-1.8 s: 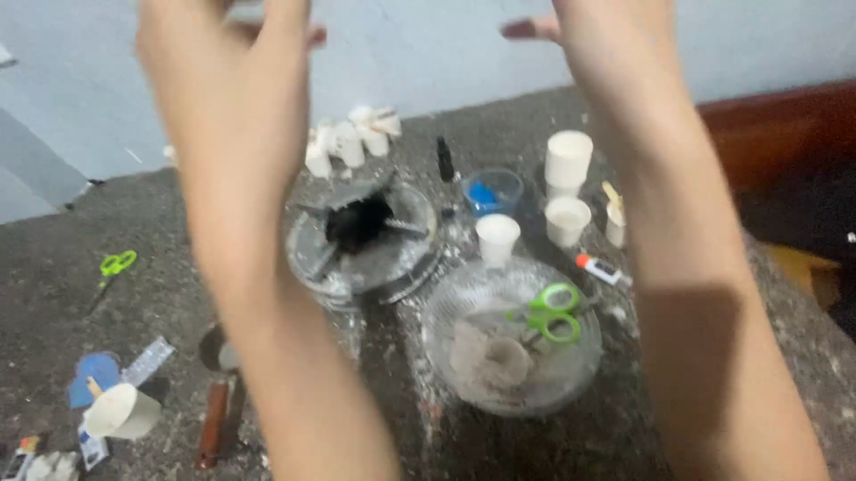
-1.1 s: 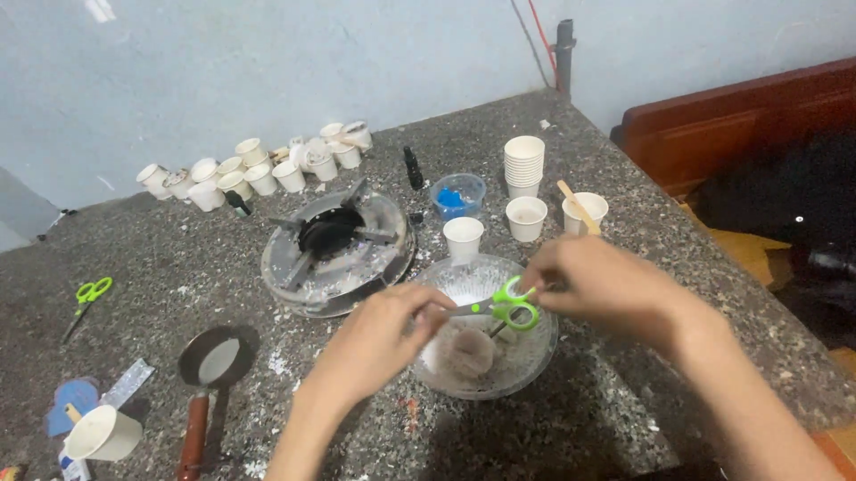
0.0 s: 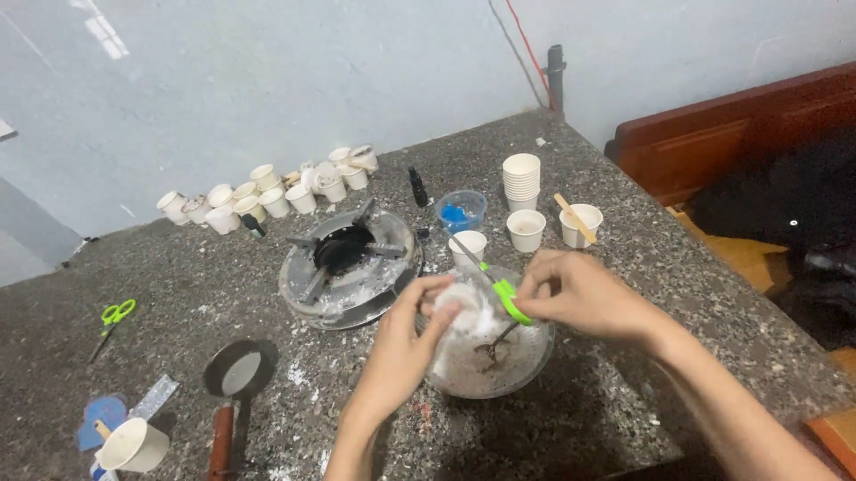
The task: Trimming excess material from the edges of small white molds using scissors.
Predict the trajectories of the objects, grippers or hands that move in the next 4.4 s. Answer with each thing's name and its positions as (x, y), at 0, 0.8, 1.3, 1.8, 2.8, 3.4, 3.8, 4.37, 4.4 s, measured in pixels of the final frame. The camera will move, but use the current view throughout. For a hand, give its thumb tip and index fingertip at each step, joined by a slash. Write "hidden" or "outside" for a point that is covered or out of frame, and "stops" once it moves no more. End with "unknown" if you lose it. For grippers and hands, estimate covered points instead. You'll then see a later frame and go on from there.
green-handled scissors: (494, 279) (514, 295) (515, 294) (516, 285) (521, 294) (518, 302) (525, 294) (520, 289) (520, 288)
small white molded piece: (459, 307) (441, 286) (427, 284) (409, 284) (429, 298) (449, 297) (450, 305) stops
left hand: (455, 309)/(456, 282) (443, 299)/(437, 270) (429, 295)/(435, 260) (421, 292)/(419, 254) (425, 298)/(426, 259) (439, 306)/(441, 271) (431, 301)/(434, 267) stops
right hand: (517, 309)/(528, 318) (542, 316)/(535, 302) (549, 317)/(549, 295) (547, 314)/(553, 287) (558, 317)/(572, 300) (547, 319)/(559, 314) (554, 312)/(573, 303) (558, 308)/(575, 302) (561, 308)/(579, 300)

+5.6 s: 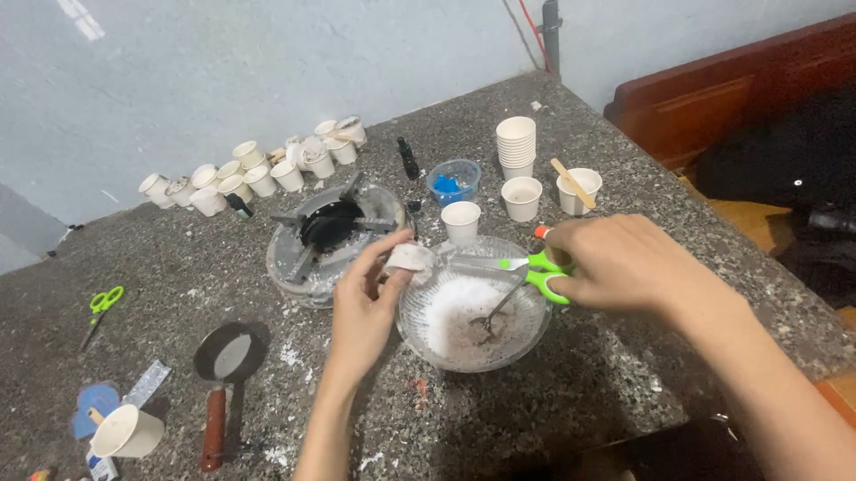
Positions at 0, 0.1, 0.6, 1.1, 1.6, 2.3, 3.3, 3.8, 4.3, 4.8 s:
green-handled scissors: (516, 269) (516, 269) (501, 277) (505, 270) (509, 272) (499, 274) (499, 277) (503, 265) stops
small white molded piece: (411, 261) (410, 261) (418, 268) (414, 262) (394, 256) (402, 252) (398, 255) (402, 258) (401, 260) (384, 261)
left hand: (409, 272)/(412, 232) (407, 270)/(402, 226) (407, 280)/(423, 237) (404, 271)/(417, 238) (397, 265)/(393, 235) (408, 260)/(387, 233) (407, 262)/(389, 236) (412, 264)/(395, 236) (385, 250)/(403, 235) (381, 256)/(396, 230)
right hand: (549, 276)/(564, 273) (544, 282)/(561, 274) (532, 289)/(540, 279) (539, 281)/(551, 280) (545, 288)/(563, 288) (534, 284)/(549, 287) (526, 297)/(547, 292) (533, 277)/(553, 276) (549, 286)/(543, 251) (548, 287)/(543, 252)

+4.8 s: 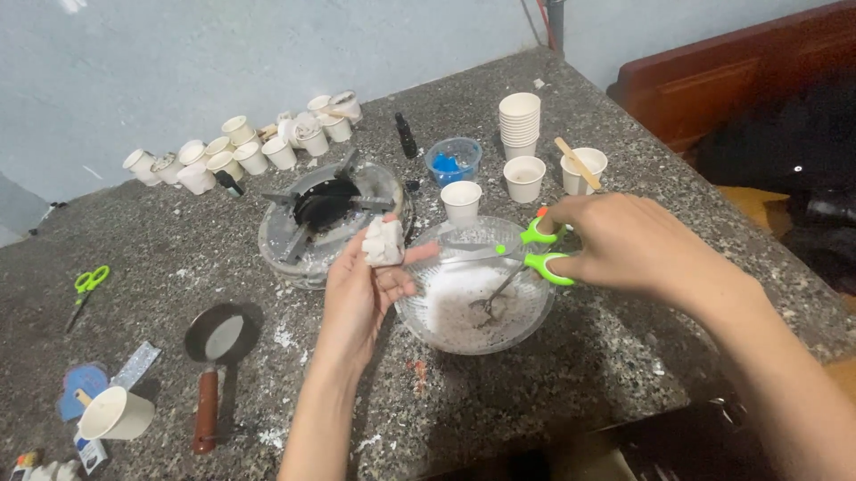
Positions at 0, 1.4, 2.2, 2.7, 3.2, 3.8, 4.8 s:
green-handled scissors: (512, 251) (526, 222) (515, 256) (546, 229) (628, 229) (640, 276) (640, 276)
small white molded piece: (383, 243) (406, 246) (429, 268) (404, 252) (187, 257) (113, 298) hidden
left hand: (379, 237)/(394, 211) (431, 271)/(408, 217) (443, 300)/(451, 240) (434, 284)/(413, 230) (224, 260)/(186, 247) (144, 291)/(95, 293) (168, 241)/(134, 211)
right hand: (553, 271)/(548, 234) (569, 250)/(567, 219) (560, 274)/(567, 252) (588, 247)/(592, 231) (666, 249)/(682, 275) (600, 250)/(631, 261) (437, 212)/(458, 194)

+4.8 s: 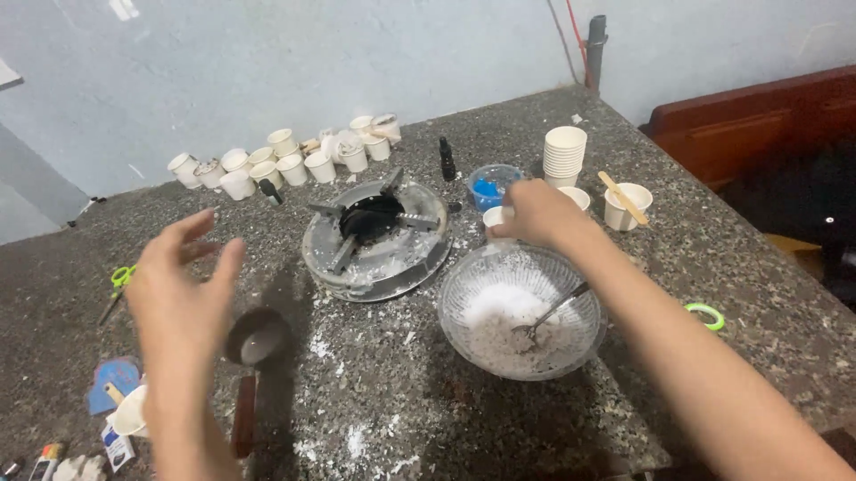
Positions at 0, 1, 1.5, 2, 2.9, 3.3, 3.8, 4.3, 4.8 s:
small white molded piece: hidden (230, 322) (230, 322) (230, 322) (208, 326) (218, 324) stops
white paper cup with set filling: (498, 222) (506, 243) (509, 242) (530, 199) (518, 223) (518, 223) (518, 224) (504, 235) (492, 272)
right hand: (485, 235)/(505, 220) (507, 277)/(487, 212) (507, 277)/(488, 210) (519, 224)/(528, 175) (627, 205)/(621, 188) (616, 199)/(598, 192) (622, 221)/(593, 213) (630, 247)/(613, 245) (673, 313)/(678, 312)

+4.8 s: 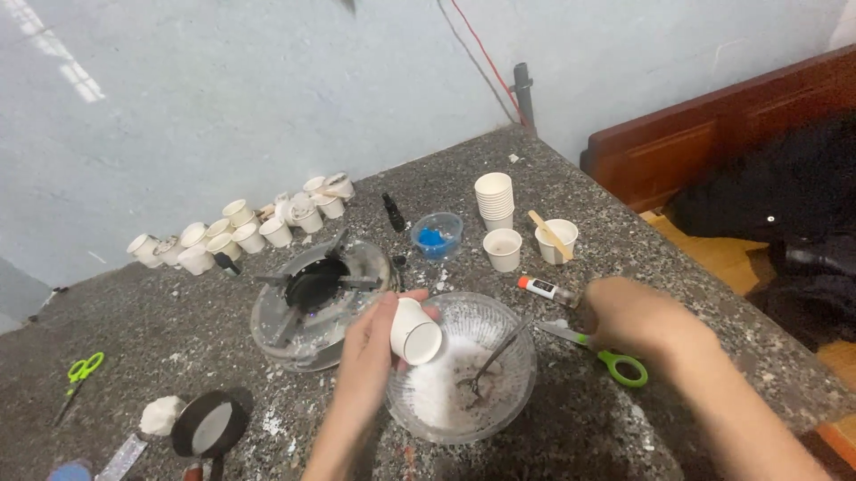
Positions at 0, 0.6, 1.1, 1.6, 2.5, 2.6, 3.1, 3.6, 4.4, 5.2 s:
green-handled scissors: (597, 347) (590, 343) (537, 311) (474, 319) (469, 347) (466, 348) (457, 355) (444, 356) (423, 352) (433, 350)
white paper cup with set filling: (415, 333) (417, 341) (417, 341) (397, 326) (380, 325) (384, 328) (402, 327) (391, 324) (374, 326) (389, 314)
left hand: (393, 297)/(431, 298) (397, 300)/(441, 299) (425, 311)/(434, 289) (446, 337)/(392, 266) (394, 323)/(395, 291) (397, 325)/(401, 291) (395, 358)/(416, 291) (395, 335)/(406, 289) (392, 319)/(391, 293) (417, 341)/(405, 275)
right hand: (603, 345)/(606, 345) (629, 377)/(627, 355) (555, 347)/(527, 313) (481, 373)/(469, 343) (504, 365)/(484, 334) (501, 366)/(481, 336) (479, 386)/(461, 355) (448, 390)/(436, 375) (456, 352)/(482, 400) (452, 350)/(486, 396)

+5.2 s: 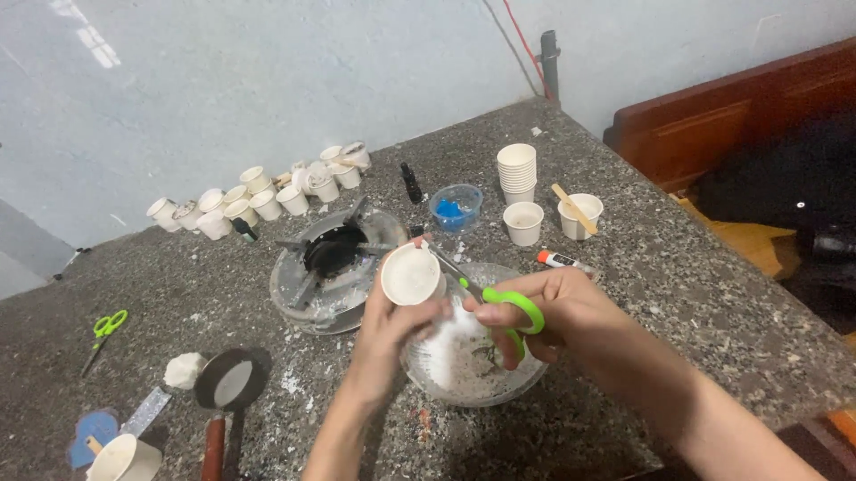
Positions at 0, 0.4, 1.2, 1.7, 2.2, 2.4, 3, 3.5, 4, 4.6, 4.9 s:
green-handled scissors: (475, 293) (574, 277) (570, 326) stops
white paper cup with set filling: (411, 277) (407, 282) (418, 289) (433, 300) (425, 288) (429, 286) (422, 302) (407, 289) (429, 290) (438, 303) (421, 292)
left hand: (438, 304)/(425, 240) (398, 268)/(422, 244) (395, 270)/(430, 252) (419, 281)/(443, 260) (388, 278)/(415, 240) (400, 276)/(418, 247) (408, 280)/(427, 274) (404, 287)/(429, 291) (407, 263)/(439, 264) (419, 270)/(446, 302) (399, 265)/(435, 284)
right hand: (477, 310)/(509, 357) (579, 310)/(580, 310) (547, 278)/(555, 302) (443, 285)/(441, 284) (460, 272)/(455, 271) (460, 273)/(459, 266) (433, 305)/(438, 332) (412, 327)/(438, 353) (426, 335)/(436, 366) (433, 345)/(479, 385) (413, 340)/(454, 375)

